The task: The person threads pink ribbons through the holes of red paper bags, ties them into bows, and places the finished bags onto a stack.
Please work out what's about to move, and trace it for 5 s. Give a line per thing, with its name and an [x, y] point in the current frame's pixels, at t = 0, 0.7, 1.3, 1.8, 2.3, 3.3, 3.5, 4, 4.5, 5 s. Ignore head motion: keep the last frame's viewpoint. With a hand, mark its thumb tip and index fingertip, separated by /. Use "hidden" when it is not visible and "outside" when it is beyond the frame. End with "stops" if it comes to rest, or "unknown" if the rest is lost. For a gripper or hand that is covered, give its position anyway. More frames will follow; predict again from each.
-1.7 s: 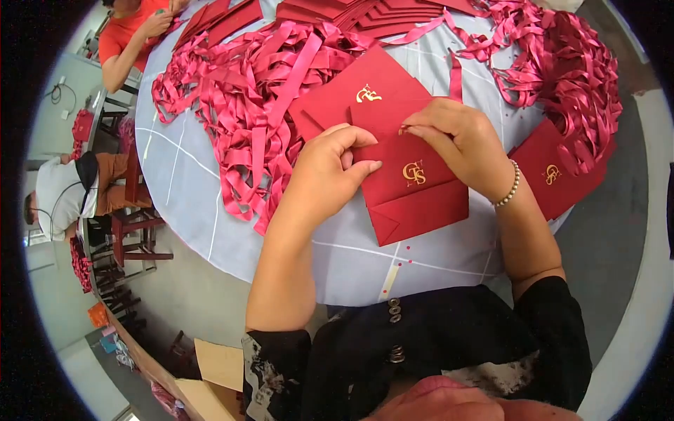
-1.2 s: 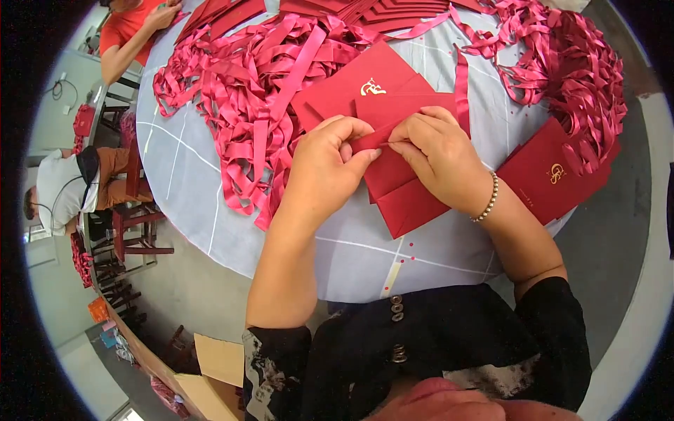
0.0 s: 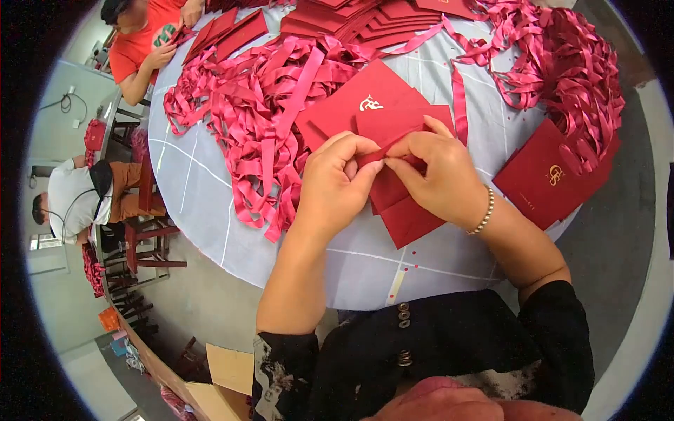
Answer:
red paper bag with gold logo: [405, 195] [430, 198] [443, 209] [435, 210] [420, 220] [394, 197] [392, 204] [395, 221] [396, 221] [394, 232]
pink satin ribbon: [459, 107] [461, 102] [469, 103] [466, 102] [449, 100] [417, 150] [419, 159] [426, 170] [440, 175] [443, 190]
left hand: [376, 168]/[373, 155] [392, 175]/[395, 164] [406, 187]/[415, 179] [405, 187]/[404, 172] [406, 194]/[405, 182] [351, 148]/[343, 152] [359, 154]/[348, 148] [400, 158]/[389, 141] [423, 162]/[401, 153] [407, 199]/[401, 176]
right hand: [395, 163]/[396, 162] [415, 177]/[421, 160] [422, 169]/[428, 158] [419, 185]/[422, 169] [409, 166]/[420, 149] [475, 137]/[481, 132] [483, 144]/[493, 139] [469, 162]/[473, 157] [498, 162]/[507, 165] [485, 147]/[489, 142]

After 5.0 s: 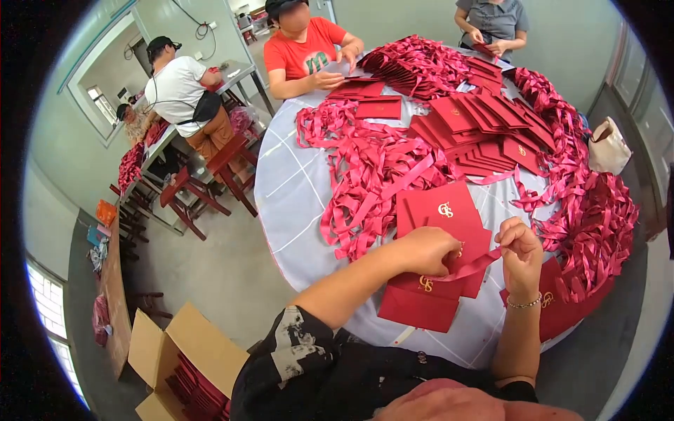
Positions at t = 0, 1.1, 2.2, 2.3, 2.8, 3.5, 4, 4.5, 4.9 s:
red paper bag with gold logo: [422, 293] [438, 281] [449, 272] [449, 273] [450, 275] [436, 285] [433, 297] [446, 301] [445, 309]
pink satin ribbon: [469, 268] [458, 251] [441, 259] [439, 260] [448, 257] [454, 253] [454, 270] [459, 283] [459, 297]
left hand: [441, 275]/[445, 259] [437, 248]/[434, 247] [442, 251]/[445, 239] [443, 250]/[445, 238] [446, 248]/[445, 240] [445, 263]/[448, 253] [441, 268]/[438, 264] [457, 274]/[454, 271] [453, 286]/[454, 280]
right hand: [501, 253]/[504, 247] [510, 231]/[507, 212] [468, 245]/[464, 245] [468, 249]/[465, 248] [463, 244]/[463, 243] [464, 257]/[466, 247] [460, 268]/[460, 255] [464, 279]/[459, 263] [458, 278]/[453, 271]

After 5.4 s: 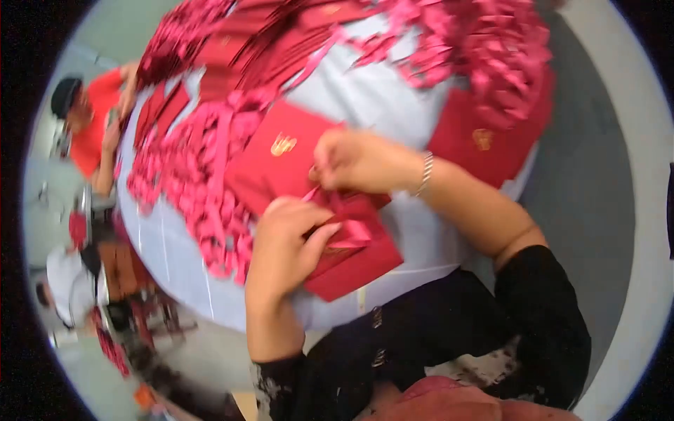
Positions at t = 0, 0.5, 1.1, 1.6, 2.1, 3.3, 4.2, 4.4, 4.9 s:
red paper bag with gold logo: [348, 256] [351, 250] [354, 258] [273, 290] [290, 267] [347, 236] [332, 235] stops
pink satin ribbon: [348, 234] [354, 240] [344, 228] [271, 181] [308, 179] hidden [315, 164] [316, 164] [309, 157]
pink satin ribbon: hidden hidden hidden hidden hidden hidden [347, 31] [343, 29] [269, 122]
left hand: [333, 226]/[328, 220] [344, 236]/[339, 228] [332, 223]/[336, 225] [293, 219]/[282, 216] [215, 203]/[247, 214] [334, 194]/[337, 175] [328, 198]/[300, 197] [328, 200]/[303, 198] [324, 200]/[297, 195]
right hand: [323, 184]/[320, 172] [319, 179]/[307, 179] [326, 163]/[327, 161] [323, 139]/[321, 137] [319, 203]/[305, 182] [261, 192]/[259, 188] [337, 35]/[346, 33] [333, 30]/[340, 29] [307, 155]/[296, 159]

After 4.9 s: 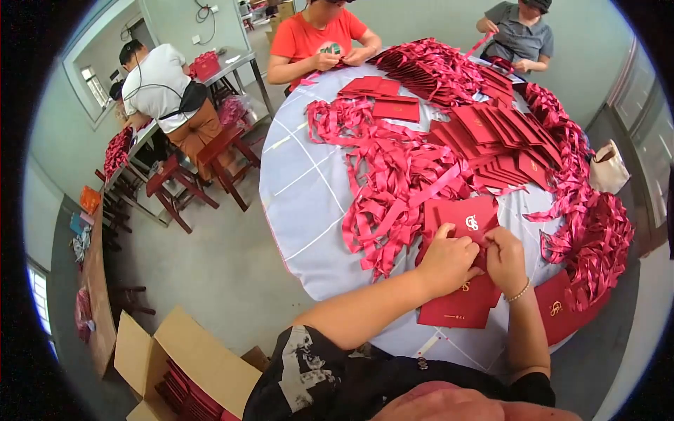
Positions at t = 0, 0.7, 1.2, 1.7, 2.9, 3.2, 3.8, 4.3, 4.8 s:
red paper bag with gold logo: [460, 295] [473, 286] [474, 282] [470, 287] [476, 297] [476, 290] [485, 306] [477, 302] [467, 299]
pink satin ribbon: [495, 246] [496, 237] [493, 232] [495, 236] [500, 242] hidden hidden hidden [501, 257]
pink satin ribbon: [495, 208] [505, 214] [506, 212] [506, 222] [511, 236] [515, 234] [483, 261] [494, 276] [493, 270]
left hand: [478, 273]/[469, 257] [476, 269]/[470, 247] [465, 264]/[466, 243] [464, 267]/[467, 248] [462, 273]/[474, 255] [466, 270]/[481, 249] [482, 289]/[496, 285] [465, 273]/[480, 257] [466, 262]/[462, 260]
right hand: [494, 243]/[488, 239] [496, 248]/[493, 245] [496, 250]/[488, 236] [471, 261]/[472, 256] [474, 270]/[475, 267] [482, 261]/[492, 252] [486, 275]/[491, 268] [496, 258]/[501, 253] [519, 275]/[523, 272]

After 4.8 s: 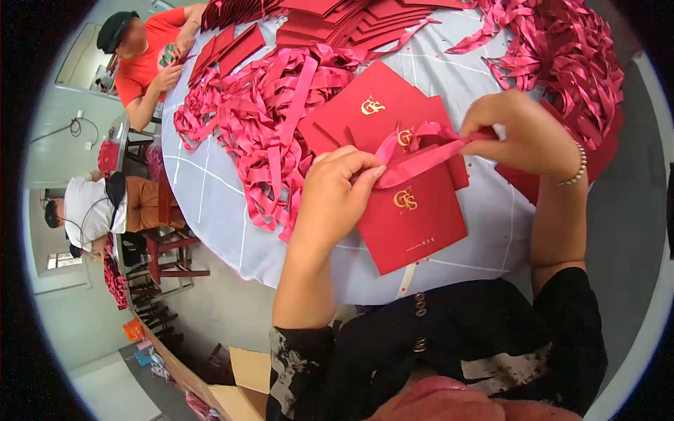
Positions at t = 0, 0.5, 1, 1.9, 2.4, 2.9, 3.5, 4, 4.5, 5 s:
red paper bag with gold logo: [411, 216] [413, 222] [421, 225] [417, 217] [409, 218] [416, 219] [433, 238] [427, 239] [431, 240] [437, 254]
pink satin ribbon: [430, 133] [428, 139] [433, 141] [418, 128] [421, 126] [425, 127] hidden hidden [436, 177] hidden
pink satin ribbon: [421, 161] [442, 159] [437, 195] [431, 190] [399, 205] [399, 208] [448, 219] [433, 231] [423, 224] [423, 217]
left hand: [378, 170]/[375, 169] [387, 185]/[377, 183] [403, 187]/[396, 175] [394, 174]/[385, 173] [394, 172]/[390, 172] [393, 173]/[389, 175] [416, 216]/[425, 210] [416, 219]/[413, 213] [416, 220]/[413, 218] [426, 241]/[435, 234]
right hand: [466, 151]/[471, 142] [504, 103]/[498, 100] [445, 178]/[439, 171] [422, 173]/[422, 168] [414, 175]/[417, 168] [420, 176]/[423, 169] [443, 193]/[433, 181] [427, 192]/[428, 177] [428, 127]/[428, 113] [415, 212]/[395, 206]

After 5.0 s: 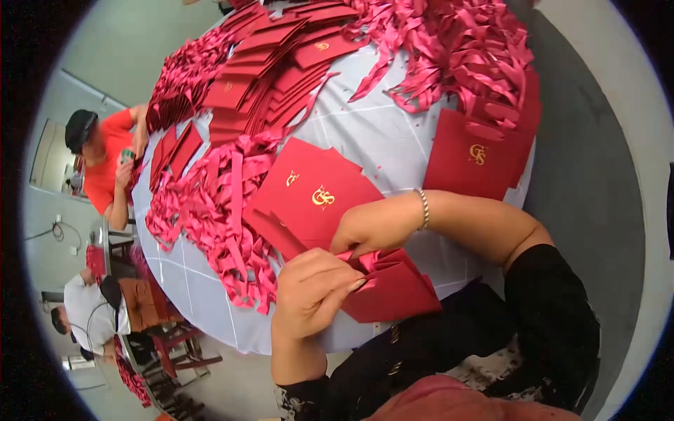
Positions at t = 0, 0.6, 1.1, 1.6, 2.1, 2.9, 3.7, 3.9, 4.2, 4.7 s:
red paper bag with gold logo: [388, 288] [385, 265] [459, 180] stops
pink satin ribbon: [363, 261] [347, 251] [472, 143] [471, 154] stops
bunch of pink ribbons: [405, 58] [405, 58] [405, 58] [405, 58] [405, 58] [398, 36] [346, 39] [348, 38] [348, 38] [354, 42]
left hand: [356, 285]/[358, 278] [335, 253]/[331, 250] [325, 230]/[296, 207] [326, 232]/[286, 199] [377, 204]/[360, 150] [431, 38]/[400, 27] [383, 45]/[385, 18] [422, 63]/[435, 34] [405, 81]/[402, 78] [345, 59]/[338, 56]
right hand: [349, 261]/[333, 261] [375, 262]/[343, 225] [480, 152]/[488, 111] [380, 194]/[367, 149] [549, 134]/[564, 113] [526, 140]/[536, 119] [522, 139]/[532, 118] stops

